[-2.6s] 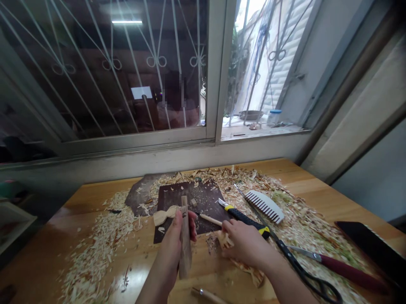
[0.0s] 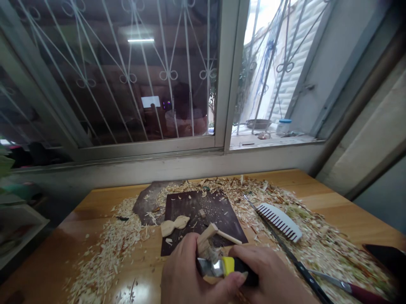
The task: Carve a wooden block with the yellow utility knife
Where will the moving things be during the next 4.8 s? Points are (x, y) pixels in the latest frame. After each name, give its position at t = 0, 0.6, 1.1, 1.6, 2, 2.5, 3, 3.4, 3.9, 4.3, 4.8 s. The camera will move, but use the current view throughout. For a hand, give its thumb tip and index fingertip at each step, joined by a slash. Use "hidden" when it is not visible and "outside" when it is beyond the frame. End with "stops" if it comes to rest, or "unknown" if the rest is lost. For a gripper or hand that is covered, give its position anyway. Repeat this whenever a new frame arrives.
yellow and black utility knife: (236, 269) (229, 257) (235, 266) (237, 265) (238, 266) (236, 260) (238, 263) (240, 265) (235, 256) (240, 267) (243, 268)
left hand: (239, 269)/(210, 249) (232, 262)/(209, 243) (230, 275)/(208, 242) (229, 269)/(209, 256) (227, 269)/(210, 254) (233, 266)/(214, 257) (237, 273)/(218, 251) (235, 267)/(219, 251) (233, 262)/(217, 255) (234, 277)/(226, 260) (237, 276)/(215, 254)
right hand: (237, 275)/(228, 273) (232, 262)/(223, 252) (231, 273)/(226, 268) (238, 274)/(234, 274) (241, 274)/(233, 272) (238, 267)/(233, 267) (237, 270)/(235, 273) (243, 276)/(232, 276) (238, 263)/(227, 255) (246, 272)/(233, 270) (245, 275)/(236, 274)

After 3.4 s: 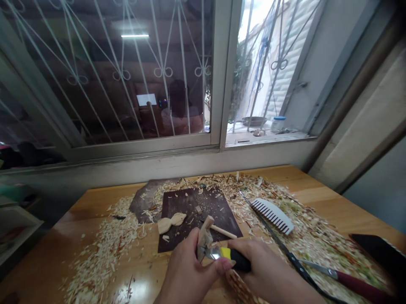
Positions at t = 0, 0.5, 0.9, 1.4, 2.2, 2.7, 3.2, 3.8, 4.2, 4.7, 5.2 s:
wooden block: (205, 241) (201, 236) (209, 241) (205, 243) (196, 241) (193, 236) (195, 237) (202, 242) (198, 240) (194, 231) (184, 257)
yellow and black utility knife: (233, 258) (228, 249) (232, 258) (235, 259) (223, 255) (222, 259) (229, 256) (229, 259) (224, 254) (217, 251) (211, 271)
left hand: (229, 259)/(214, 245) (226, 255)/(212, 249) (227, 268)/(220, 253) (231, 268)/(210, 248) (216, 258)/(192, 250) (209, 245)/(193, 236) (217, 252)/(197, 234) (224, 263)/(202, 245) (221, 257)/(197, 240) (214, 242)/(199, 232) (205, 262)/(188, 256)
right hand: (237, 268)/(227, 268) (232, 256)/(222, 249) (239, 264)/(228, 263) (239, 267)/(230, 267) (226, 261)/(221, 260) (211, 271)/(212, 274) (225, 264)/(223, 268) (231, 268)/(224, 267) (224, 261)/(221, 259) (221, 259)/(215, 257) (214, 281)/(208, 282)

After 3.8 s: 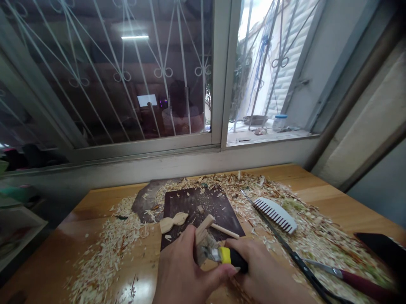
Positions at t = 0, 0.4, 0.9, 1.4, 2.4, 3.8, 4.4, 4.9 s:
wooden block: (204, 241) (200, 238) (196, 230) (187, 255) outside (166, 302) outside outside
yellow and black utility knife: (232, 258) (226, 253) (224, 249) (222, 272) outside outside (236, 285) (266, 265)
left hand: (226, 262)/(204, 244) (223, 256)/(199, 238) (216, 241)/(201, 230) (207, 261)/(190, 254) outside outside/(176, 299) (128, 286)/outside (148, 284)/outside
right hand: (233, 267)/(226, 266) (226, 260)/(223, 258) (223, 258)/(217, 255) (217, 280)/(211, 280) outside outside (222, 295)/(223, 290) (268, 273)/(265, 258)

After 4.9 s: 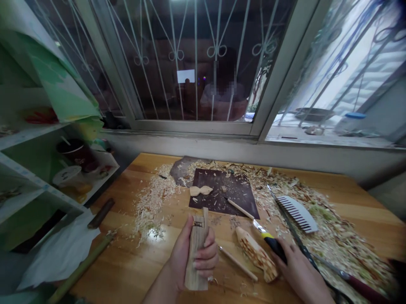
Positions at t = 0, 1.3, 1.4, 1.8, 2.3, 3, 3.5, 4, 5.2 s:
wooden block: (199, 253) (224, 245) (226, 247) (224, 250) (227, 242) (227, 239) (235, 255) (226, 250) (198, 240)
yellow and black utility knife: (274, 245) (289, 254) (289, 254) (289, 254) (289, 254) (289, 254) (289, 254) (289, 254) (269, 240)
left hand: (192, 215)/(205, 245) (228, 239)/(228, 246) (227, 239)/(226, 251) (224, 242)/(223, 261) (209, 215)/(210, 237) (210, 222)/(211, 222) (213, 222)/(211, 215) (221, 229)/(221, 236) (195, 214)/(216, 226)
right hand: (274, 250)/(275, 241) (232, 258)/(222, 241) (233, 260)/(223, 244) (232, 267)/(225, 256) (230, 252)/(227, 244) (228, 250)/(225, 236) (230, 240)/(212, 242) (225, 236)/(212, 247) (264, 241)/(263, 235)

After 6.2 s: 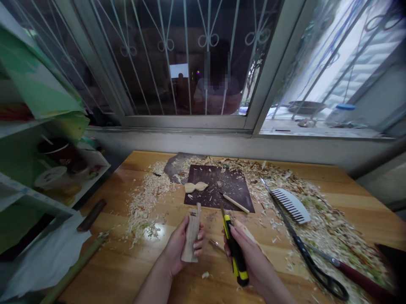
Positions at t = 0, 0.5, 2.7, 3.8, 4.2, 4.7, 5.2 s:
wooden block: (192, 236) (190, 231) (197, 233) (190, 220) (175, 226) (173, 231) (168, 231)
yellow and black utility knife: (235, 249) (232, 252) hidden (210, 246) (195, 242) (192, 241) (186, 239)
carved wooden fish with scale pattern: (246, 234) (246, 234) (246, 234) (246, 234) (246, 234) (246, 234) (262, 237)
small wooden-handled chisel with metal ferrule: (219, 247) (219, 247) (219, 247) (229, 248) (232, 248) (275, 221) (282, 227)
left hand: (190, 215)/(202, 227) (184, 212)/(201, 222) (194, 217)/(207, 229) (201, 226)/(198, 222) (185, 223)/(184, 223) (181, 222)/(181, 221) (175, 220)/(175, 218)

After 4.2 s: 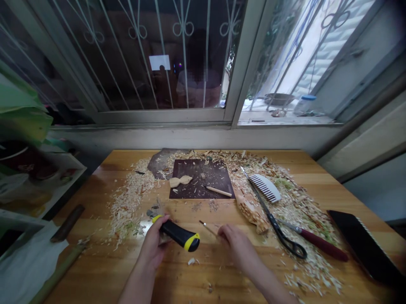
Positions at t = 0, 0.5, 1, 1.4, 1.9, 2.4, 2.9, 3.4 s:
wooden block: (159, 221) (157, 226) (151, 227) (138, 222) (147, 223) (144, 220) (142, 221) (150, 219)
yellow and black utility knife: (176, 232) (173, 232) (166, 230) (152, 225) (161, 225) (159, 222) (156, 221) (163, 221)
carved wooden fish with scale pattern: (252, 214) (252, 214) (236, 217) outside (233, 218) (194, 250) (203, 279) (184, 277)
small wooden-handled chisel with metal ferrule: (214, 232) (251, 203) (257, 207) stops
left hand: (169, 217)/(168, 216) (165, 216)/(164, 216) (158, 215)/(157, 213) (142, 212)/(143, 207) (153, 212)/(152, 208) (150, 211)/(149, 207) (148, 211)/(147, 207) (154, 209)/(154, 206)
right hand: (224, 233)/(221, 236) (253, 206)/(255, 202) (232, 222)/(232, 205) outside/(154, 286) (231, 224)/(228, 213) (198, 262)/(194, 237) (215, 298)/(202, 268) (194, 298)/(181, 266)

